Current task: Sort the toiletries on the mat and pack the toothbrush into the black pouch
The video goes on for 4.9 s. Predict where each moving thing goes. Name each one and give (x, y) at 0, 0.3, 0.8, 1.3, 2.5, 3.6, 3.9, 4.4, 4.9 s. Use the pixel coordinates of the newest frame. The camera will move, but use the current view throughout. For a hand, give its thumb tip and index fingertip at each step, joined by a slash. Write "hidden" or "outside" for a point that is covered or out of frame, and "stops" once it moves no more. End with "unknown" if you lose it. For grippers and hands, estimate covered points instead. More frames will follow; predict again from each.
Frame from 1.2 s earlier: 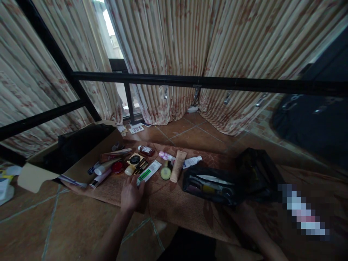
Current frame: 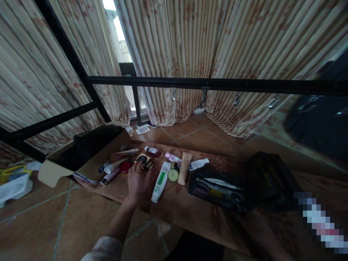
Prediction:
beige cosmetic tube: (185, 167) (185, 167) (185, 167) (185, 167) (185, 167) (185, 167) (185, 167) (184, 163) (183, 159)
white and green toothpaste tube: (161, 181) (161, 181) (161, 181) (159, 178) (143, 156) stops
left hand: (149, 170)/(143, 162) (149, 169)/(140, 159) (154, 178)/(144, 169) (156, 192)/(153, 180) (141, 172)/(131, 163) (143, 174)/(133, 169) (160, 178)/(150, 167) (193, 164)/(197, 160) (191, 167)/(191, 167)

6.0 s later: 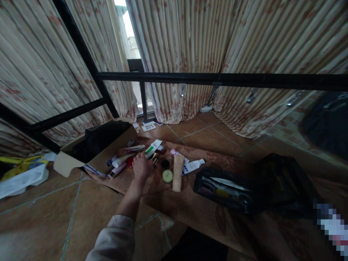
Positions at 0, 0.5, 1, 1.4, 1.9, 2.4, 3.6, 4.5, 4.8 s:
beige cosmetic tube: (178, 173) (178, 173) (178, 169) (182, 167) (179, 163) (166, 162) (185, 168) stops
round pale green jar: (167, 176) (167, 176) (167, 176) (167, 176) (167, 176) (167, 176) (169, 173) (174, 171) (174, 171)
left hand: (150, 160)/(145, 153) (146, 159)/(143, 153) (180, 182)/(177, 171) (182, 180)/(179, 169) (174, 175)/(173, 164) (164, 173)/(161, 167) (166, 165)/(162, 160) (158, 162)/(154, 155) (148, 164)/(143, 158)

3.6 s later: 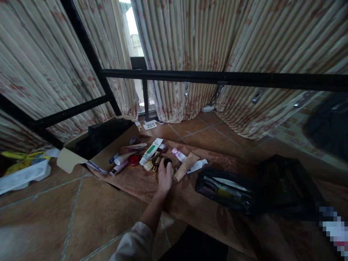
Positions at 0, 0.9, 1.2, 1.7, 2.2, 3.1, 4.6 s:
left hand: (168, 163)/(164, 158) (161, 160)/(157, 154) (150, 162)/(145, 156) (129, 160)/(124, 155) (126, 153)/(126, 153) (126, 157)/(122, 157) (152, 159)/(147, 161)

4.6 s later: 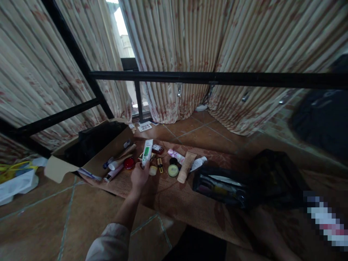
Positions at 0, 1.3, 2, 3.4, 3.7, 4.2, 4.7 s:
white and green toothpaste tube: (147, 154) (154, 156) (156, 162) stops
black mesh toiletry pouch: (222, 187) (222, 184) (230, 185) (228, 185) (226, 187) (226, 187) (247, 195)
left hand: (148, 162)/(143, 164) (156, 165)/(151, 159) (213, 184)/(218, 177) (212, 192)/(220, 191) (210, 199)/(220, 197) (213, 192)/(221, 191) (232, 171)/(241, 172)
right hand: (240, 206)/(240, 206) (265, 204)/(256, 190) (267, 189)/(258, 183) (256, 186)/(255, 172) (241, 181)/(234, 170) (242, 176)/(236, 177) (263, 195)/(260, 195)

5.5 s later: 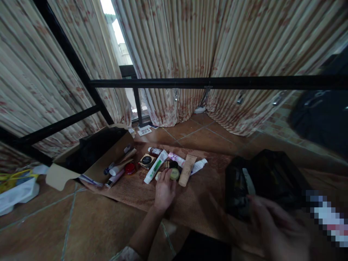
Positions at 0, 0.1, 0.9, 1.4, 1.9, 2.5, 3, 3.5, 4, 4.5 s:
beige cosmetic tube: (188, 170) (188, 170) (187, 170) (188, 173) (188, 171) (188, 171) (188, 171) (191, 166) (194, 176) (194, 176)
white and blue tube: (198, 167) (198, 167) (198, 167) (198, 167) (198, 167) (198, 167) (198, 167) (197, 168) (204, 165) (203, 174)
left hand: (173, 181)/(173, 171) (174, 182)/(174, 171) (175, 186)/(174, 177) (123, 166)/(114, 161) (123, 167)/(120, 164) (149, 177)/(145, 167) (187, 190)/(187, 179) (192, 178)/(186, 168) (222, 179)/(207, 164) (234, 187)/(234, 172)
right hand: (249, 201)/(246, 198) (211, 202)/(207, 198) (183, 185)/(177, 182) (190, 188)/(181, 176) (193, 196)/(184, 186) (201, 201)/(192, 192) (209, 221)/(197, 213) (266, 197)/(270, 188) (261, 199)/(257, 188) (263, 201)/(262, 190)

